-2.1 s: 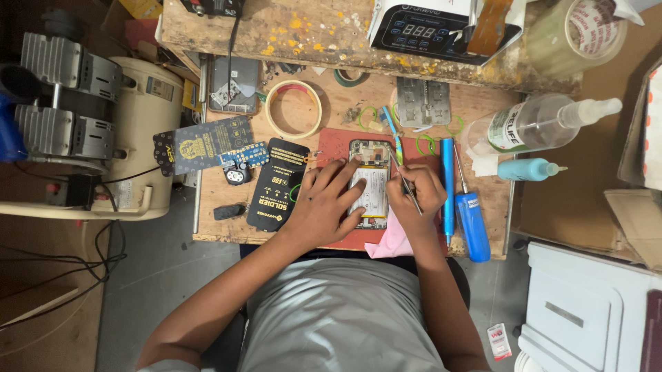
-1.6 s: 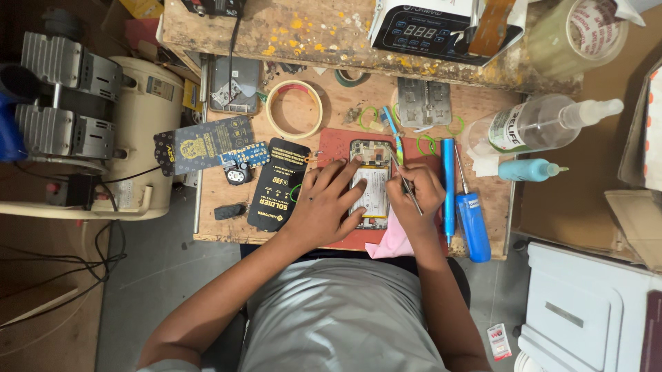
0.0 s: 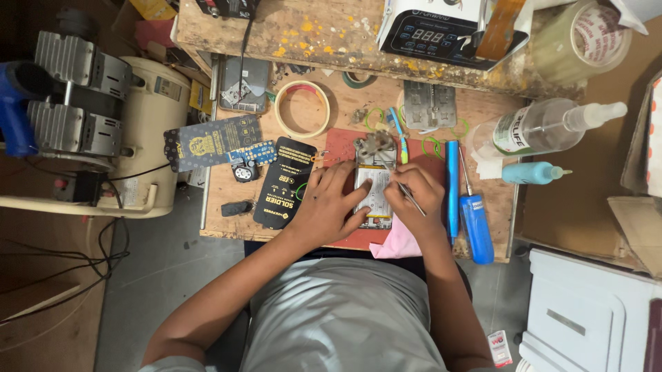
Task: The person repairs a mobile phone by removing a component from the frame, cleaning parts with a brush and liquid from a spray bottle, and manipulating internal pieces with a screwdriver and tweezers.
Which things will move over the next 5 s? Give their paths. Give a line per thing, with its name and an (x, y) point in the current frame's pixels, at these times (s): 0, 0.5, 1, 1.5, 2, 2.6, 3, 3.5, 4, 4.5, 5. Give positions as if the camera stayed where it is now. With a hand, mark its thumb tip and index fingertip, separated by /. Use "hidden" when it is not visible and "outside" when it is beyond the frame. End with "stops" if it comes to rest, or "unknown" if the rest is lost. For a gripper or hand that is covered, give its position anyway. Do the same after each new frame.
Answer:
opened phone frame: (373, 184) (375, 186) (376, 185) (379, 188) (377, 186) (366, 191) (358, 196) stops
metal tweezers: (408, 193) (400, 165) (401, 186) (435, 180) (462, 181) (466, 177) (386, 197) (394, 199) stops
phone motherboard: (375, 144) (370, 129) (370, 121) stops
white phone battery: (374, 192) (374, 192) (375, 193) (387, 196) (429, 191) (423, 186) (433, 183) stops
blue and green toothbrush: (403, 149) (403, 149) (403, 149) (403, 149) (403, 149) (403, 149) (403, 149) (406, 157) (405, 155) (401, 159) (390, 189)
left hand: (367, 211)/(368, 182) (367, 212)/(368, 183) (367, 213)/(361, 173) (375, 230)/(360, 164) (365, 223)/(365, 180) (346, 201)/(350, 181) (337, 198)/(346, 182) (336, 200)/(347, 187) stops
right hand: (393, 180)/(398, 176) (392, 161)/(397, 156) (390, 183)/(387, 174) (414, 180)/(426, 183) (451, 166)/(452, 165) (445, 171)/(444, 165) (396, 190)/(402, 190) (403, 179)/(418, 172) (396, 177)/(412, 164) (395, 170)/(405, 173) (397, 203)/(401, 192)

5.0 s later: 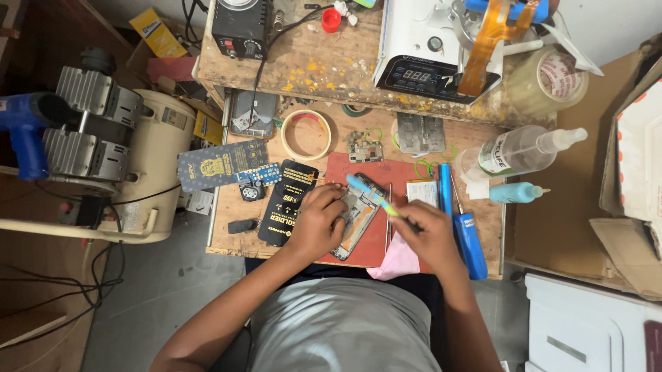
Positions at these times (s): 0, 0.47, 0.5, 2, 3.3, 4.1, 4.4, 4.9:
blue and green toothbrush: (386, 206) (384, 215) (379, 220) (391, 208) (397, 224) (398, 224) (392, 203) (405, 184)
right hand: (392, 220)/(396, 210) (387, 231)/(392, 226) (385, 233)/(390, 227) (397, 218)/(398, 213) (403, 237)/(405, 232) (406, 237)/(407, 230) (399, 217)/(402, 210) (495, 171)/(570, 167)

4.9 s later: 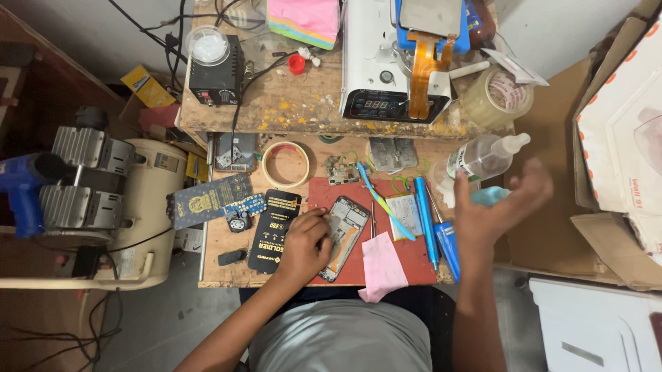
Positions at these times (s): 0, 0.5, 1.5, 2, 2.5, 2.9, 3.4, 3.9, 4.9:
clear spray bottle: (476, 160) (471, 151) (386, 276) (385, 279) (393, 277) (409, 297) (423, 282) (484, 188) (405, 282)
right hand: (457, 178)/(516, 167) (447, 155)/(513, 129) (369, 262)/(378, 208) (366, 265)/(362, 216) (378, 266)/(373, 214) (395, 284)/(381, 232) (418, 268)/(416, 211) (462, 195)/(534, 176) (379, 263)/(376, 220)

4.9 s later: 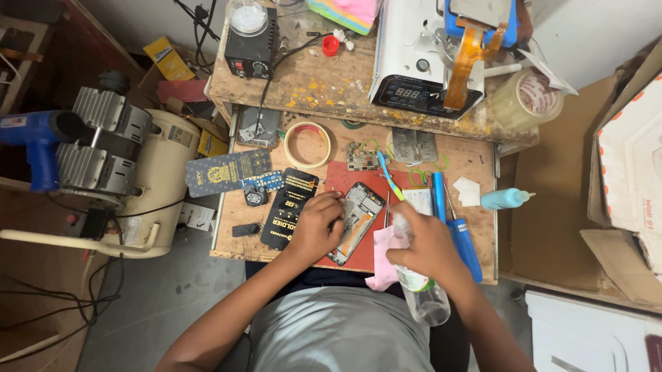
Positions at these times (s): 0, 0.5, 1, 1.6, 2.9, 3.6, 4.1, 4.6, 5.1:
clear spray bottle: (416, 275) (496, 157) (496, 149) stops
pink cloth: (386, 258) (386, 258) (386, 258) (390, 254) (359, 195) (363, 197) (364, 219) (358, 230) (369, 204)
right hand: (392, 254)/(393, 212) (489, 149)/(549, 139) (483, 149)/(574, 126) (391, 254)/(394, 248) (359, 219)/(358, 205) (357, 218)/(356, 196) (347, 255)/(347, 232) (348, 258)/(342, 238) (383, 214)/(382, 207)

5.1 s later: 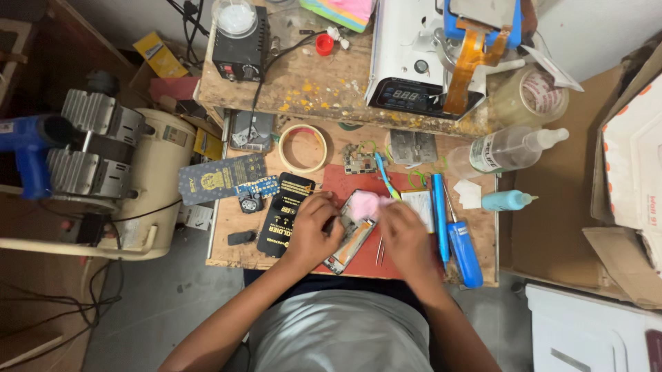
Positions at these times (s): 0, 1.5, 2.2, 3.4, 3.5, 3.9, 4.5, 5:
metal tweezers: (382, 240) (382, 240) (382, 240) (382, 240) (382, 240) (382, 240) (403, 234) (411, 247)
pink cloth: (366, 206) (362, 189) (346, 192) (355, 214) (358, 213) (421, 177) (416, 171) (416, 171)
right hand: (381, 216)/(380, 208) (374, 200)/(375, 201) (357, 206)/(359, 207) (374, 222)/(367, 212) (381, 223)/(370, 216) (437, 186)/(442, 166) (393, 245)/(394, 242) (387, 230)/(393, 228)

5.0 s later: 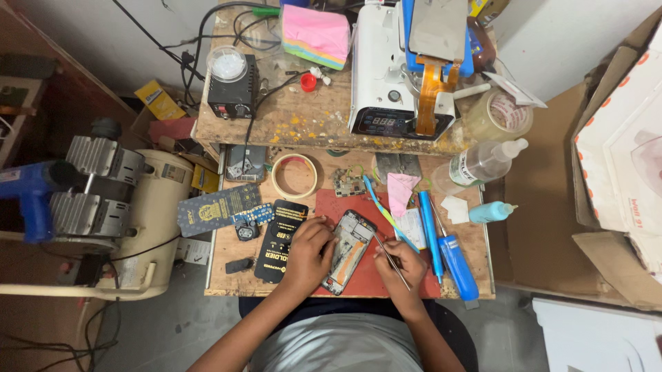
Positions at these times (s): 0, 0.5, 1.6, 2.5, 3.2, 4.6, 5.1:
metal tweezers: (392, 261) (390, 261) (380, 263) (386, 259) (380, 272) (386, 268) (396, 266)
right hand: (379, 251)/(384, 249) (377, 252)/(383, 249) (369, 254)/(375, 252) (373, 254)/(375, 253) (367, 261)/(374, 258) (375, 262)/(381, 259) (382, 260)/(385, 253)

